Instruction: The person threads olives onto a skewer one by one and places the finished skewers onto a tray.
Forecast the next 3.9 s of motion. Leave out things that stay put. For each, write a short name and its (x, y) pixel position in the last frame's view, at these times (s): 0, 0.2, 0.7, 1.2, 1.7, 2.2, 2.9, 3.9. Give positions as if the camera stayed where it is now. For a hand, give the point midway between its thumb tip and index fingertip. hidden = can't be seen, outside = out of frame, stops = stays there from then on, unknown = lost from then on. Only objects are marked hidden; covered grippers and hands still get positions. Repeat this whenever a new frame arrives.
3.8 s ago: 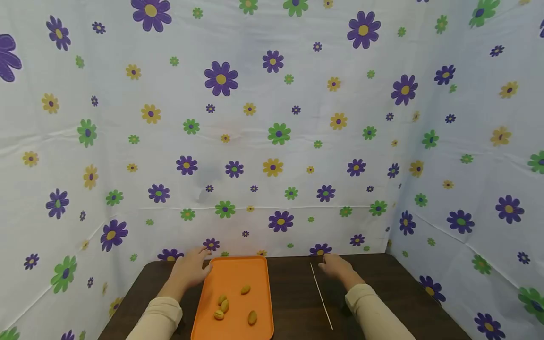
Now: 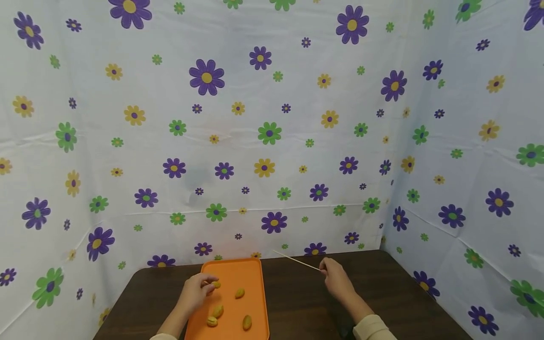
thin wooden skewer: (311, 266) (311, 266) (306, 264) (299, 266) (297, 265) (292, 265) (286, 268) (280, 271)
green olive: (215, 284) (215, 279) (216, 273) (220, 271) (223, 268) (227, 269) (232, 270) (238, 274)
left hand: (212, 286) (211, 282) (211, 275) (215, 273) (218, 272) (222, 272) (228, 272) (235, 276)
right hand: (323, 274) (323, 272) (323, 270) (315, 269) (312, 267) (310, 267) (304, 270) (299, 273)

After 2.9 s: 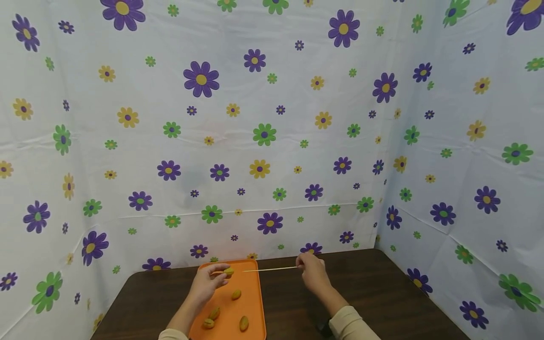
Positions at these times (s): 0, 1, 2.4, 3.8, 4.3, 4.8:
thin wooden skewer: (282, 268) (276, 271) (275, 275) (273, 276) (270, 274) (268, 274)
green olive: (229, 271) (234, 275) (235, 280) (237, 284) (235, 275) (236, 276)
left hand: (225, 274) (231, 278) (237, 285) (238, 290) (236, 278) (235, 279)
right hand: (300, 270) (295, 273) (294, 277) stops

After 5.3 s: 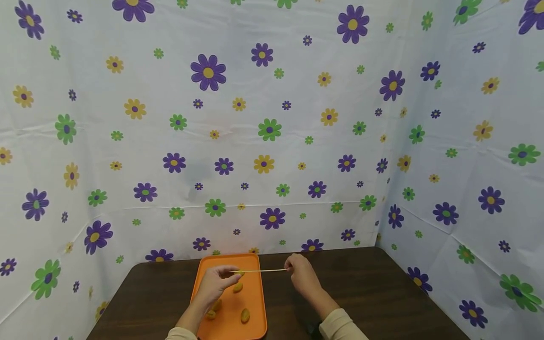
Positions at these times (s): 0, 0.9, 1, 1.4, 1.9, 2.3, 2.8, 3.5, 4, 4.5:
thin wooden skewer: (269, 270) (266, 270) (266, 269) (265, 269) (264, 270) (261, 270) (257, 270) (250, 270) (246, 269) (244, 266)
right hand: (290, 274) (286, 276) (286, 276) (285, 275) (284, 277) (281, 277) (277, 278) (271, 277) (266, 275) (269, 271)

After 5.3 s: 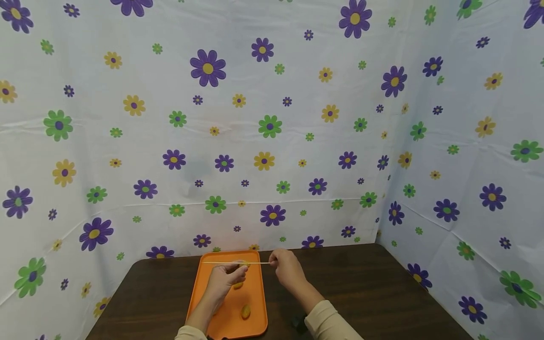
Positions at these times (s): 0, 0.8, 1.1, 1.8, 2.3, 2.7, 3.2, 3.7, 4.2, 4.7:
thin wooden skewer: (245, 263) (268, 258) (269, 258) (270, 259) (273, 261) (274, 263) (276, 269) (276, 272) (276, 269) (273, 267)
green olive: (243, 265) (266, 261) (269, 261) (269, 261) (273, 263) (273, 265) (276, 271) (276, 274) (276, 272) (273, 269)
green olive: (246, 312) (246, 312) (245, 311) (239, 276) (234, 267) (232, 268) (235, 277) (236, 281) (237, 274) (235, 267)
left hand: (245, 268) (246, 306) (245, 315) (240, 283) (234, 272) (229, 273) (234, 280) (237, 281) (239, 277) (237, 270)
right hand: (274, 268) (294, 262) (296, 264) (295, 264) (299, 265) stops

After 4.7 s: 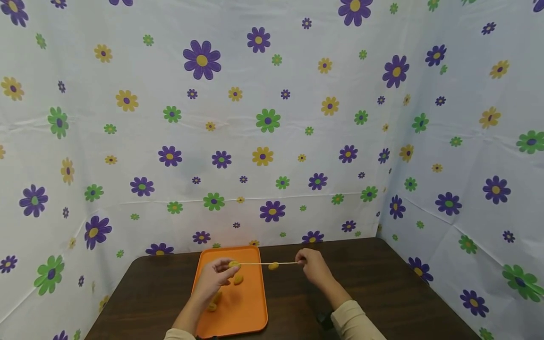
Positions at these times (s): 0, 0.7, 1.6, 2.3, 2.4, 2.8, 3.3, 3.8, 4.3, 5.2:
thin wooden skewer: (273, 263) (269, 267) (265, 266) (263, 268) (263, 268) (260, 269) (258, 269) (258, 264) (254, 262) (247, 266)
green olive: (273, 265) (269, 269) (265, 269) (263, 270) (262, 270) (260, 271) (258, 271) (257, 267) (254, 264) (263, 269)
green olive: (235, 264) (236, 268) (239, 268) (241, 269) (242, 269) (244, 271) (246, 271) (245, 266) (242, 263) (235, 268)
left hand: (236, 267) (238, 268) (242, 270) (246, 271) (246, 271) (247, 272) (249, 273) (247, 267) (252, 266) (261, 271)
right hand: (300, 266) (296, 271) (291, 271) (289, 272) (289, 272) (288, 273) (286, 273) (283, 269) (279, 269) (272, 272)

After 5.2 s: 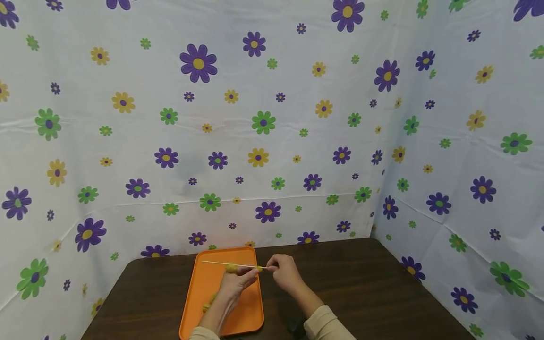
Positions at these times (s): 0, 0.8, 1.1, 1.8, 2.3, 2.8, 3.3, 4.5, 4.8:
thin wooden skewer: (243, 266) (250, 261) (250, 260) (248, 263) (248, 260) (261, 253) (265, 253) (265, 261) (266, 261)
green olive: (258, 269) (267, 265) (266, 265) (264, 268) (264, 266) (277, 258) (281, 259) (281, 264) (283, 264)
green olive: (231, 268) (240, 262) (241, 261) (250, 266) (253, 264) (266, 257) (270, 257) (270, 264) (272, 264)
green olive: (235, 281) (235, 281) (235, 281) (235, 281) (235, 281) (235, 281) (235, 277) (224, 259) (225, 260)
left hand: (257, 271) (237, 264) (240, 264) (249, 268) (247, 270) (229, 279) (233, 282) (225, 264) (227, 264)
right hand: (268, 272) (276, 267) (275, 267) (272, 270) (273, 267) (285, 262) (289, 261) stops

